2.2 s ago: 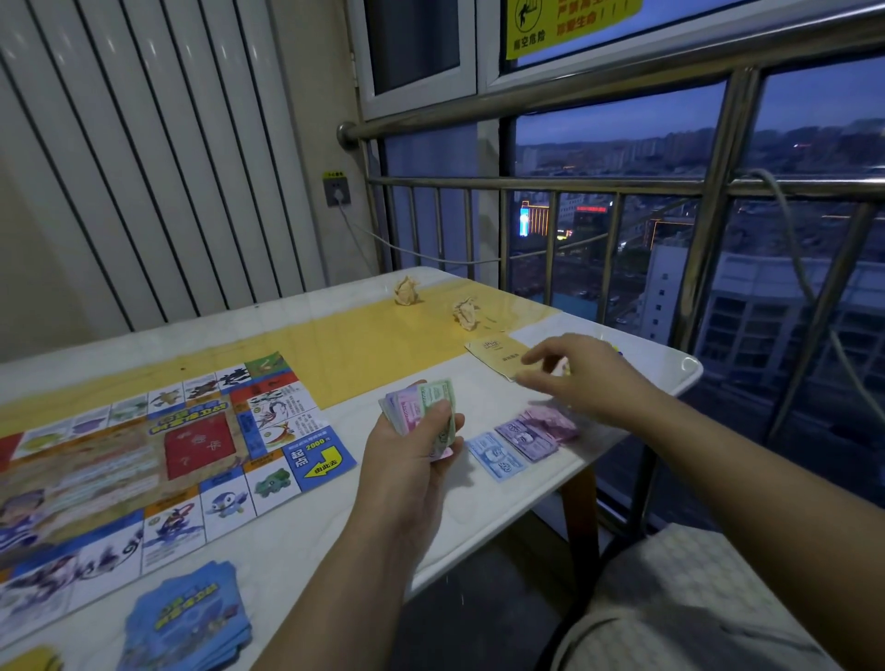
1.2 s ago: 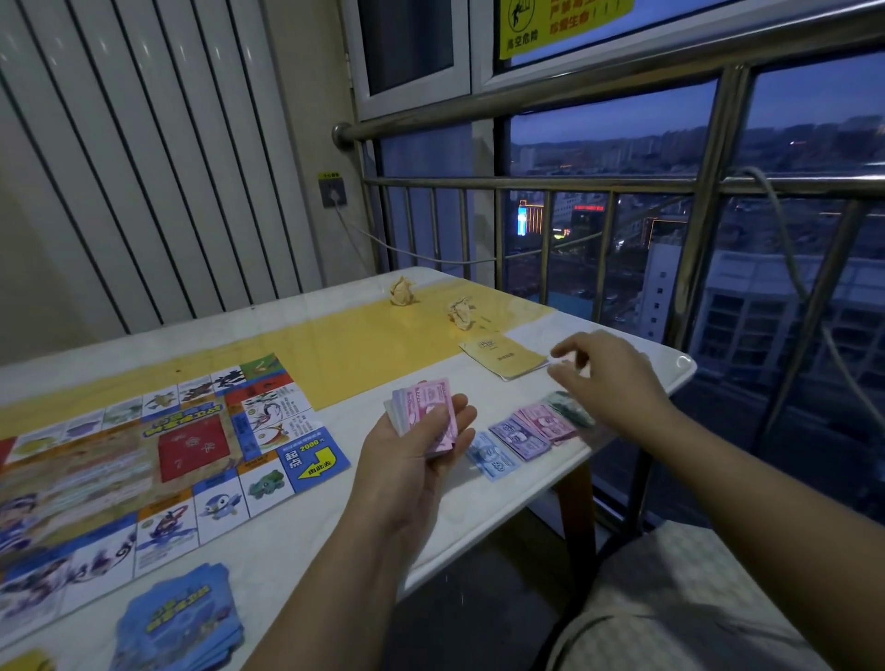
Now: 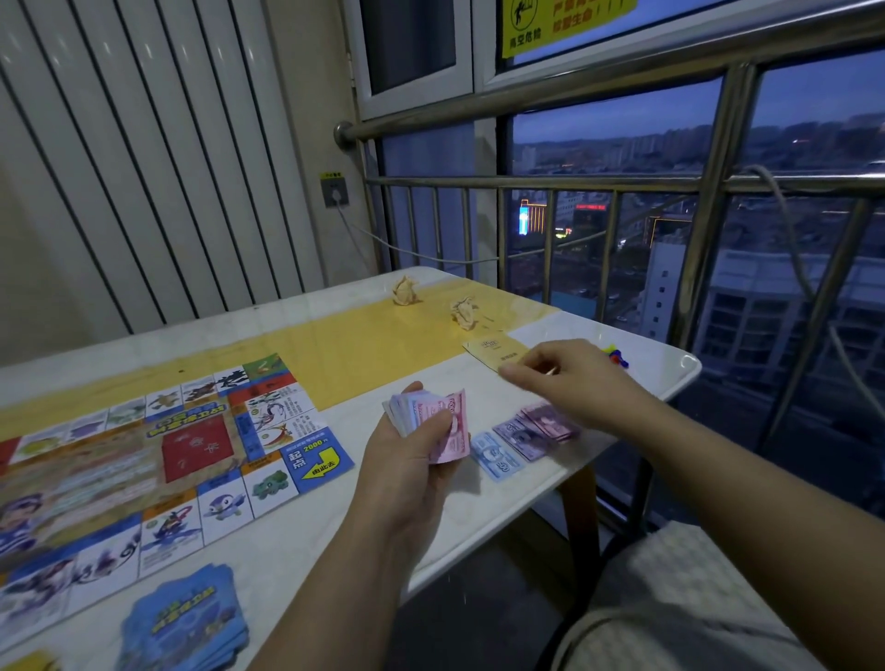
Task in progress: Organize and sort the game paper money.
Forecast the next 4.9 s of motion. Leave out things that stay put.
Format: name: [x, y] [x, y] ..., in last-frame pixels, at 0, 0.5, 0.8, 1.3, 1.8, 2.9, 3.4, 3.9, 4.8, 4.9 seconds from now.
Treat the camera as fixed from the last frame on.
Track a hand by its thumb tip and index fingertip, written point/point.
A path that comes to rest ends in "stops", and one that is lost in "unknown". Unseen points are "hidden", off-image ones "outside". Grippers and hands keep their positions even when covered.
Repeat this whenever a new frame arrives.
stack of mixed game money: [422, 418] [424, 420] [419, 413] [448, 406] [454, 413] [426, 423] [411, 426] [440, 423] [483, 404] [482, 403]
small bunch of pink game bills: [449, 425] [484, 408] [470, 421] [553, 387] [556, 418] hidden hidden hidden hidden hidden
blue game bill: hidden hidden hidden [452, 406] [475, 420] [496, 459] [496, 459] hidden hidden hidden
purple game bill: hidden hidden hidden hidden hidden [464, 418] [517, 428] [527, 447] hidden hidden
green game bill: hidden hidden hidden hidden hidden [440, 446] [436, 431] [478, 419] hidden hidden
green game bill: hidden hidden hidden hidden hidden hidden hidden [470, 458] [522, 405] [522, 402]
left hand: [449, 410]/[432, 380] [450, 419]/[444, 391] [468, 406]/[455, 389] [452, 366]/[466, 379] [483, 408]/[482, 389] [451, 416]/[463, 402] [439, 425]/[438, 413] [483, 415]/[487, 406] [529, 406]/[527, 393] [527, 402]/[533, 389]
right hand: [493, 365]/[504, 377] [472, 395]/[475, 401] [457, 409]/[462, 409] [539, 375]/[532, 363] [510, 356]/[511, 360] [449, 418]/[470, 416] [504, 425]/[508, 397] [468, 405]/[486, 415] [511, 394]/[533, 409] [516, 394]/[533, 406]

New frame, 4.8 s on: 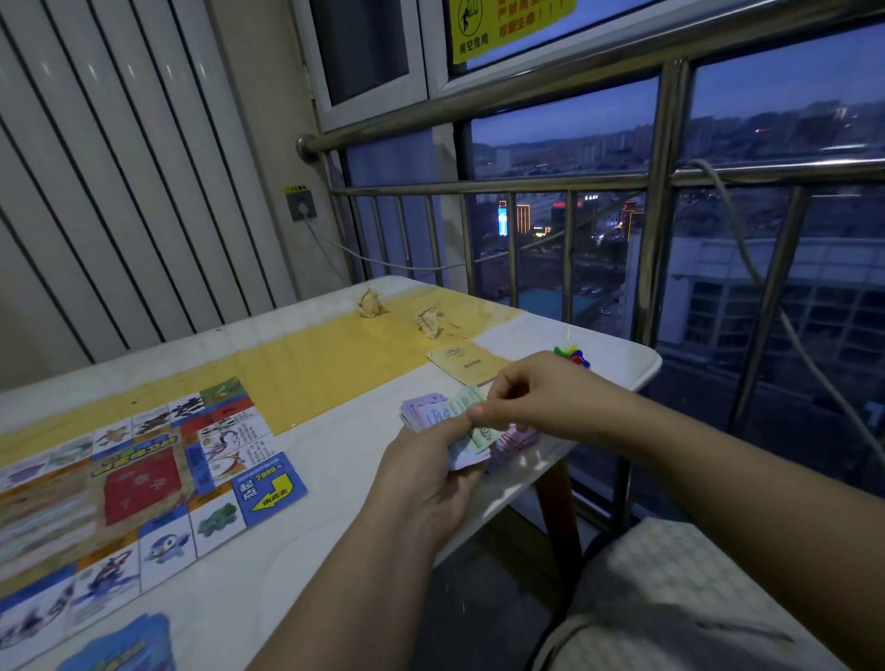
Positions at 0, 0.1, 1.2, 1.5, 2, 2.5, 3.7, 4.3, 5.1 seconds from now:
stack of mixed game money: [434, 418] [433, 417] [342, 461] [361, 453] [385, 439] [394, 434] [368, 448] [352, 457] [375, 450]
blue game bill: [458, 443] [464, 448] [441, 459] [446, 481] [446, 481] hidden hidden hidden hidden
pink game bill: hidden hidden [365, 470] [397, 457] [502, 401] hidden hidden hidden hidden
blue game bill: hidden hidden hidden hidden [411, 448] [434, 440] [448, 472] hidden hidden
purple game bill: hidden hidden hidden hidden hidden [427, 474] [479, 423] [475, 464] hidden
blue game bill: hidden hidden hidden hidden hidden hidden [405, 456] [424, 437] [443, 480]
purple game bill: hidden hidden hidden hidden hidden hidden hidden [378, 471] [465, 441]
left hand: [481, 417]/[478, 404] [479, 413]/[485, 399] [369, 458]/[376, 437] [409, 454]/[402, 430] [412, 440]/[416, 420] [445, 428]/[443, 416] [401, 446]/[401, 431] [371, 453]/[365, 430] [402, 457]/[409, 431]
right hand: [459, 406]/[484, 420] [465, 406]/[483, 417] [436, 453]/[436, 427] [380, 457]/[404, 451] [493, 402]/[500, 385] [419, 434]/[434, 428] [463, 423]/[476, 401] [416, 439]/[423, 420] [457, 427]/[470, 405]

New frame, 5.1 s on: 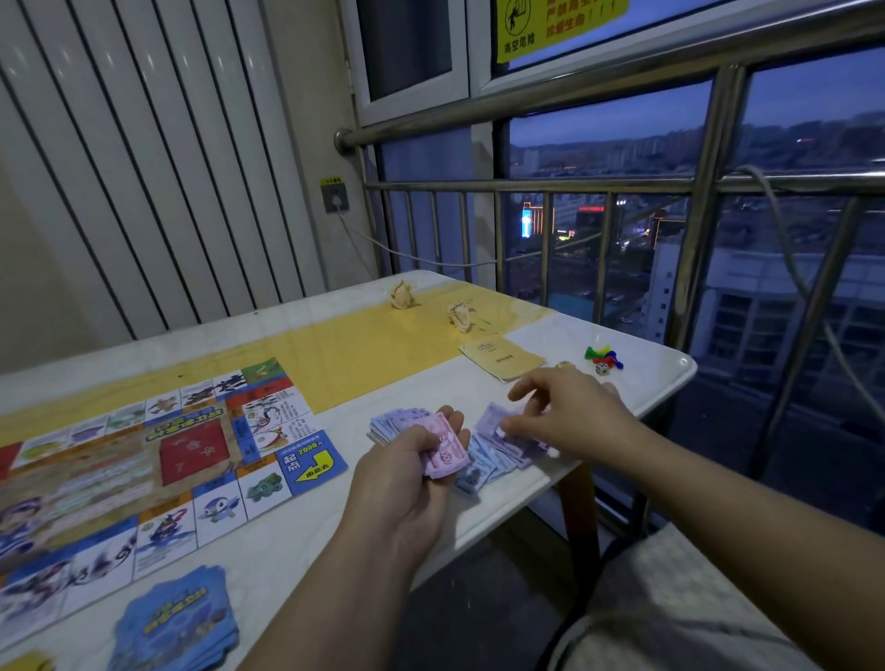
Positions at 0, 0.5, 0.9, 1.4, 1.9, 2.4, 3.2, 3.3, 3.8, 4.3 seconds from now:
stack of mixed game money: [415, 433] [423, 421] [445, 435] [432, 423] [417, 421] [412, 430] [391, 430] [393, 434] [382, 446] [431, 438]
purple game bill: [502, 430] [511, 436] [518, 440] hidden hidden hidden hidden hidden hidden hidden
pink game bill: [442, 444] [468, 421] [541, 420] hidden hidden hidden hidden hidden hidden hidden
small bunch of purple game bills: hidden hidden [466, 447] [478, 433] [475, 432] [514, 417] hidden hidden hidden hidden
blue game bill: hidden hidden hidden hidden hidden [431, 437] [451, 436] [449, 439] [469, 466] [469, 466]
purple game bill: hidden hidden hidden hidden hidden hidden hidden [425, 470] [393, 451] [442, 443]
left hand: [441, 441]/[446, 418] [474, 415]/[474, 406] [465, 441]/[460, 419] [467, 421]/[472, 408] [467, 423]/[457, 400] [426, 422]/[439, 410] [429, 439]/[431, 418] [437, 438]/[430, 415] [382, 407]/[398, 411] [450, 437]/[479, 417]
right hand: [494, 417]/[506, 396] [469, 419]/[482, 430] [540, 397]/[545, 382] [467, 423]/[475, 423] [464, 422]/[463, 420] [503, 402]/[503, 383] [430, 416]/[435, 411] [424, 419]/[431, 419] [435, 416]/[444, 386] [421, 483]/[391, 374]

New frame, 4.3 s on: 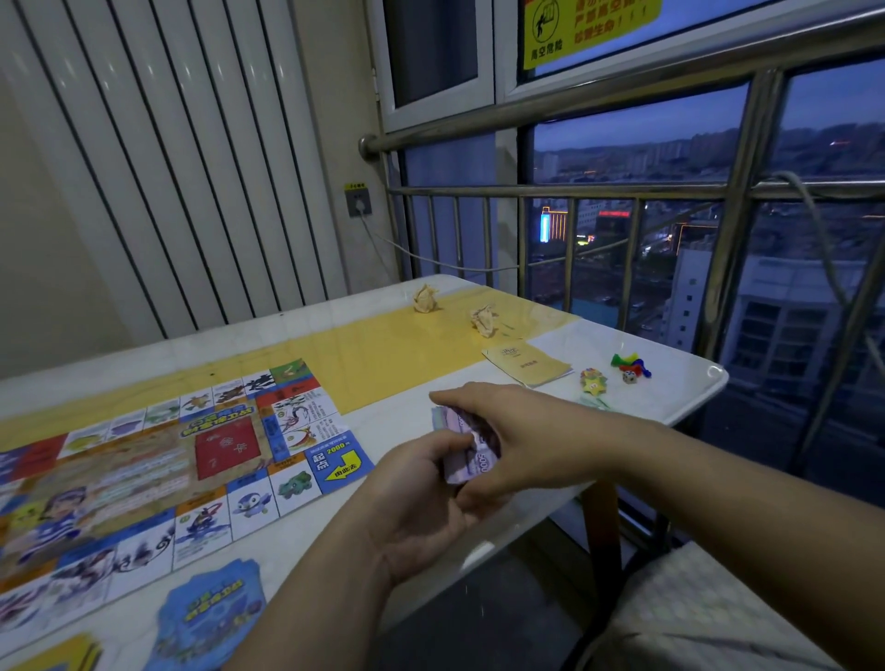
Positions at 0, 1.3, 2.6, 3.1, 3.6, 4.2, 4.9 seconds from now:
stack of mixed game money: [460, 441] [420, 426] [491, 415] [487, 410] [471, 420] stops
purple game bill: [470, 447] [540, 424] hidden hidden [544, 444] hidden hidden
small bunch of pink game bills: hidden [431, 424] [538, 403] [533, 412] [572, 424] hidden hidden
small bunch of purple game bills: hidden hidden hidden hidden [478, 423] [520, 417] [514, 425]
left hand: [480, 441]/[508, 422] [447, 413]/[445, 410] [522, 415]/[530, 403] [535, 409]/[530, 400] [480, 415]/[487, 396] [497, 417]/[503, 403] [501, 415]/[508, 405]
right hand: [451, 486]/[420, 377] [521, 415]/[520, 395] [530, 385]/[533, 398] [519, 395]/[520, 409] [555, 392]/[552, 379] [502, 401]/[506, 405] [498, 407]/[494, 411]

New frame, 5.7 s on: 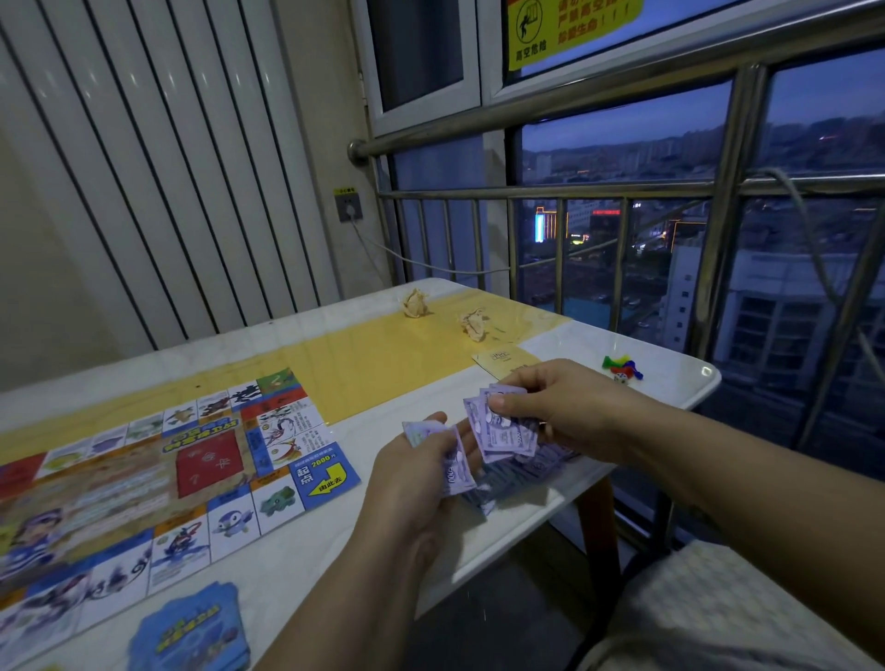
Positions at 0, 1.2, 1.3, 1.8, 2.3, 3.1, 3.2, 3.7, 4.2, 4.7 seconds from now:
stack of mixed game money: [440, 450] [447, 470] [432, 442] [420, 417] [422, 450] [489, 440] [493, 438] [511, 433] [468, 446] [415, 446]
small bunch of purple game bills: [502, 422] [490, 417] [493, 414] [482, 405] [514, 416] [534, 451] [537, 456] hidden hidden hidden
green game bill: hidden hidden hidden [419, 415] [423, 450] [521, 397] [569, 376] [598, 413] hidden hidden
purple game bill: hidden hidden hidden hidden hidden [496, 439] [498, 435] [530, 434] [535, 406] [523, 427]
green game bill: hidden hidden hidden hidden hidden hidden hidden hidden [506, 419] [432, 440]
pink game bill: hidden hidden hidden hidden hidden hidden hidden hidden [485, 454] [433, 476]
left hand: [456, 427]/[459, 408] [465, 377]/[491, 403] [467, 391]/[476, 403] [468, 401]/[462, 390] [423, 394]/[435, 405] [492, 411]/[508, 409] [492, 426]/[507, 405] [525, 425]/[510, 399] [491, 434]/[477, 400] [439, 433]/[430, 420]
right hand: [485, 401]/[481, 409] [476, 398]/[469, 405] [481, 390]/[473, 393] [487, 365]/[473, 382] [519, 386]/[498, 362] [520, 395]/[523, 397] [565, 374]/[565, 373] [563, 366]/[574, 382] [521, 397]/[532, 417] [507, 414]/[513, 392]

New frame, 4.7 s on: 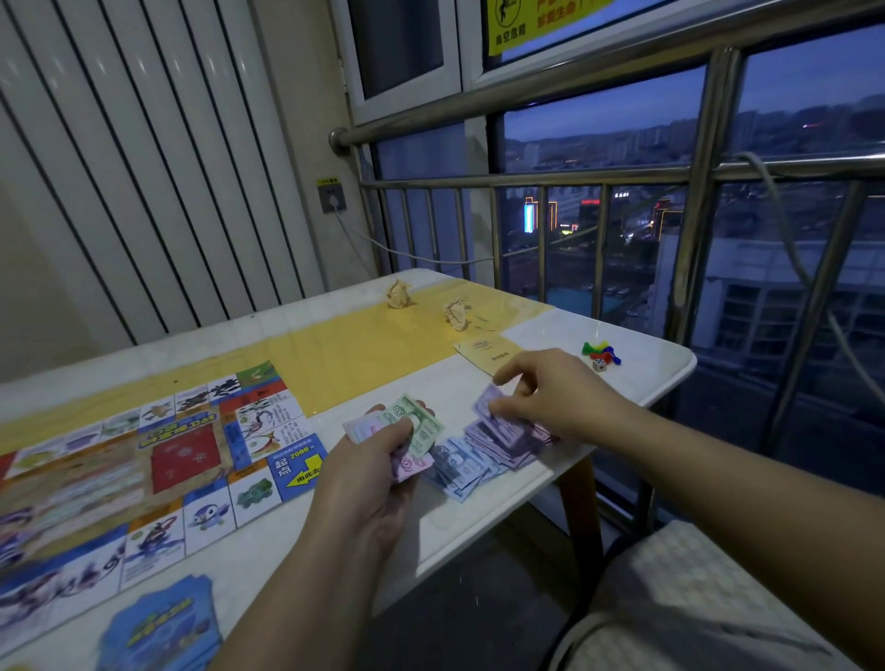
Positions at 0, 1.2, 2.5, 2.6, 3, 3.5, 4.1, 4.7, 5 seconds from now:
stack of mixed game money: [393, 434] [447, 432] [406, 443] [388, 447] [357, 445] [367, 466] [381, 458] [400, 458] [385, 448]
purple game bill: [501, 414] hidden hidden hidden hidden hidden hidden hidden [497, 439]
green game bill: [412, 429] hidden [569, 405] stops
pink game bill: [409, 463] [479, 416] hidden hidden [535, 415] hidden hidden hidden hidden
small bunch of blue game bills: hidden [466, 452] [448, 424] [441, 417] [411, 428] [446, 468] hidden hidden hidden
blue game bill: hidden hidden hidden hidden hidden [376, 465] [444, 418] [451, 451] [455, 469]
pink game bill: hidden hidden hidden hidden hidden hidden [403, 446] [442, 429] [519, 362]
left hand: [416, 421]/[409, 408] [484, 412]/[484, 402] [431, 431]/[423, 407] [424, 430]/[415, 417] [407, 426]/[400, 418] [373, 465]/[388, 438] [403, 452]/[405, 419] [433, 456]/[432, 425] [420, 437]/[410, 422]
right hand: [484, 401]/[491, 379] [470, 409]/[485, 417] [446, 413]/[481, 441] [436, 405]/[466, 432] [399, 424]/[399, 444] [404, 407]/[419, 388] [439, 422]/[448, 400] [439, 425]/[448, 438] [517, 360]/[519, 358]

